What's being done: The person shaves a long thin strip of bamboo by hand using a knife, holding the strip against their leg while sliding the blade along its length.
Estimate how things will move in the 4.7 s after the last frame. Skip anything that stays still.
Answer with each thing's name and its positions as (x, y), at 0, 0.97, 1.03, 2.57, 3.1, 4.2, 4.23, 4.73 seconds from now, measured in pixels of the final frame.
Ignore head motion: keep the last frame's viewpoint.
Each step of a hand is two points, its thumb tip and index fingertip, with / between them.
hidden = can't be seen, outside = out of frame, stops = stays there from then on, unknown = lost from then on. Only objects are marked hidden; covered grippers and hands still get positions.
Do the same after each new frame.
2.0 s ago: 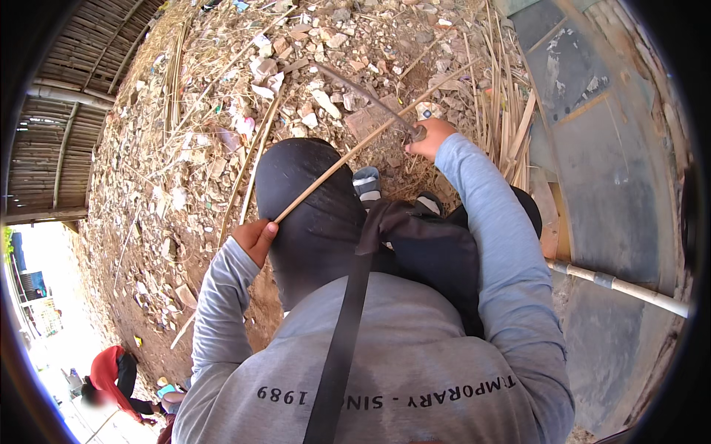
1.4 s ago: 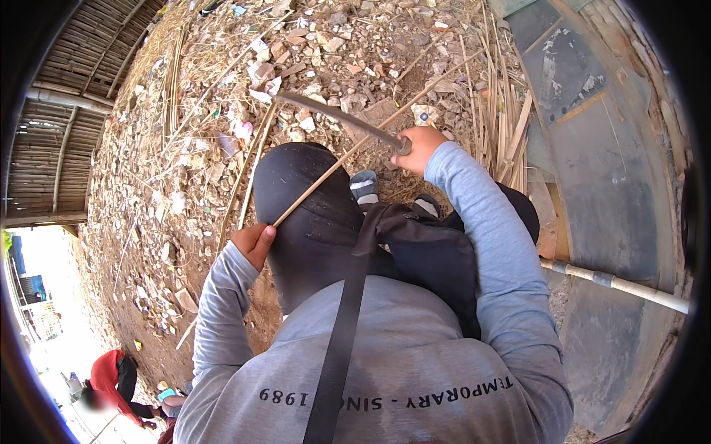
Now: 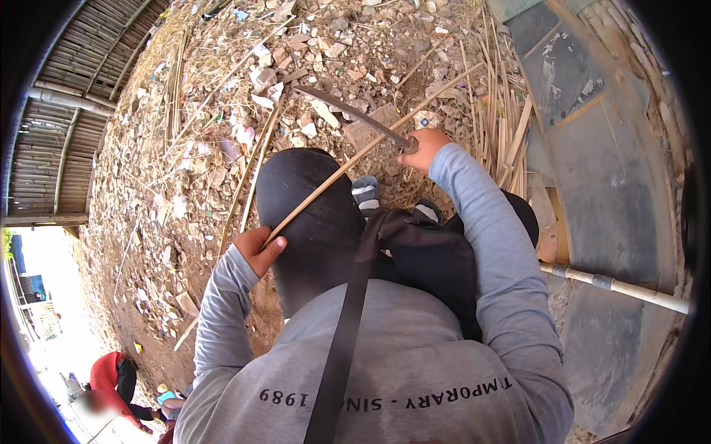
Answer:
long thin bamboo strip: (318, 192) (320, 191) (318, 191) (311, 201) (300, 217) (309, 215) (311, 213) (318, 206)
long curved knife: (362, 117) (358, 125) (365, 118) (382, 105) (413, 107) (393, 78) (390, 79) (377, 102)
left hand: (283, 239)/(270, 253) (278, 235)/(267, 251) (279, 235)/(269, 250) (279, 238)/(269, 253) (258, 264)/(250, 276) (275, 257)/(268, 260) (275, 257)/(268, 262) (277, 252)/(270, 262)
right hand: (399, 161)/(407, 149) (402, 161)/(409, 149) (406, 160)/(413, 148) (412, 155)/(419, 141) (409, 144)/(412, 137) (411, 138)/(409, 118) (411, 137)/(410, 114) (414, 145)/(425, 128)

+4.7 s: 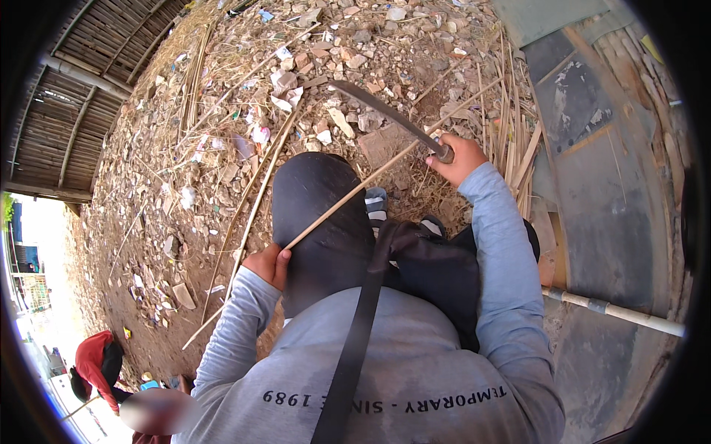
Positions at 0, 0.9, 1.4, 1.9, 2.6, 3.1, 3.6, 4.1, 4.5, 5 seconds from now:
long curved knife: (398, 117) (392, 119) (417, 101) (411, 111) (416, 122) (420, 115) (405, 120) (398, 128) (408, 120) (409, 123)
left hand: (287, 251)/(277, 260) (285, 246)/(277, 258) (285, 246)/(275, 256) (283, 245)/(272, 254) (283, 240)/(272, 249) stops
right hand: (429, 161)/(441, 146) (430, 159)/(438, 146) (437, 153)/(444, 141) (433, 156)/(441, 144) (434, 171)/(442, 160) (437, 166)/(445, 152) (432, 171)/(440, 151) (439, 174)/(446, 155) (443, 166)/(450, 150) (452, 166)/(457, 151)

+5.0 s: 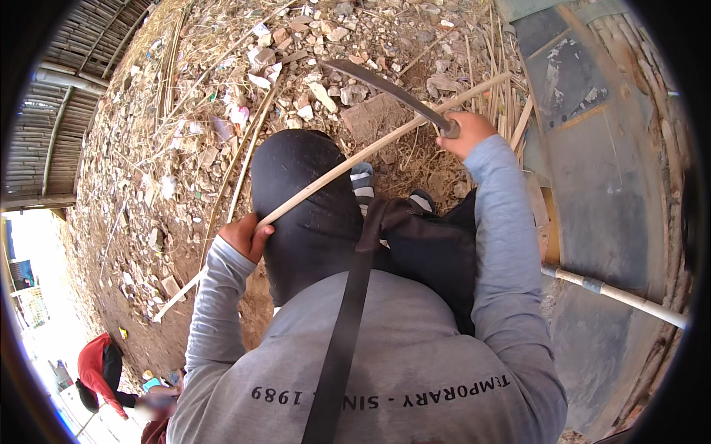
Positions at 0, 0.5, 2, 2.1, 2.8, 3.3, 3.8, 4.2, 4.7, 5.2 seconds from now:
long thin bamboo strip: (318, 183) (323, 180) (312, 184) (313, 182) (310, 169) (310, 174) (302, 171) (300, 207) stops
long curved knife: (400, 94) (428, 84) (442, 72) (442, 70) (433, 69) (423, 71) (415, 74) (420, 73) (398, 89) (391, 102)
left hand: (272, 227)/(254, 231) (275, 224)/(256, 229) (249, 244)/(235, 252) (250, 245)/(237, 251) (251, 239)/(249, 244) (255, 238)/(247, 239) (255, 239)/(249, 239) (280, 238)/(269, 240) (285, 231)/(270, 237) (283, 228)/(268, 235)
right hand: (446, 141)/(451, 125) (459, 140)/(465, 125) (455, 130)/(466, 117) (455, 128)/(466, 113) (447, 122)/(460, 112) (442, 125)/(455, 112) (438, 126)/(448, 113) (438, 130)/(449, 121) (427, 140)/(437, 125) (426, 146)/(434, 131)

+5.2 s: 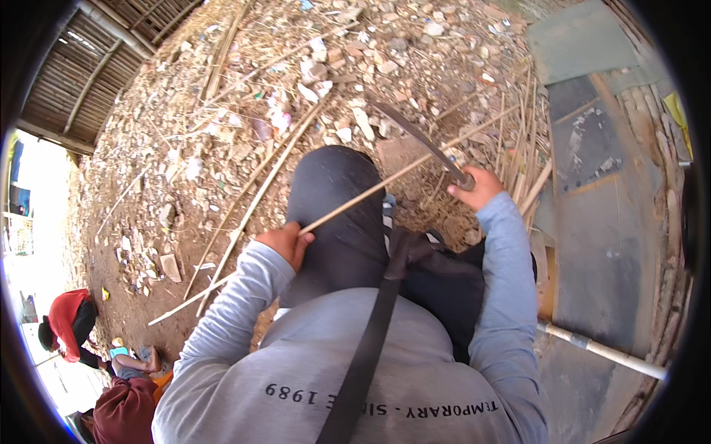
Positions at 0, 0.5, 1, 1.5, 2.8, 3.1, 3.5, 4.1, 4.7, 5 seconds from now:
right hand: (451, 188)/(460, 176) (445, 199)/(457, 190) (442, 201)/(454, 194) (440, 200)/(452, 195) (451, 194)/(461, 183) (451, 193)/(461, 181) (453, 192)/(463, 182) (450, 195)/(461, 183) stops

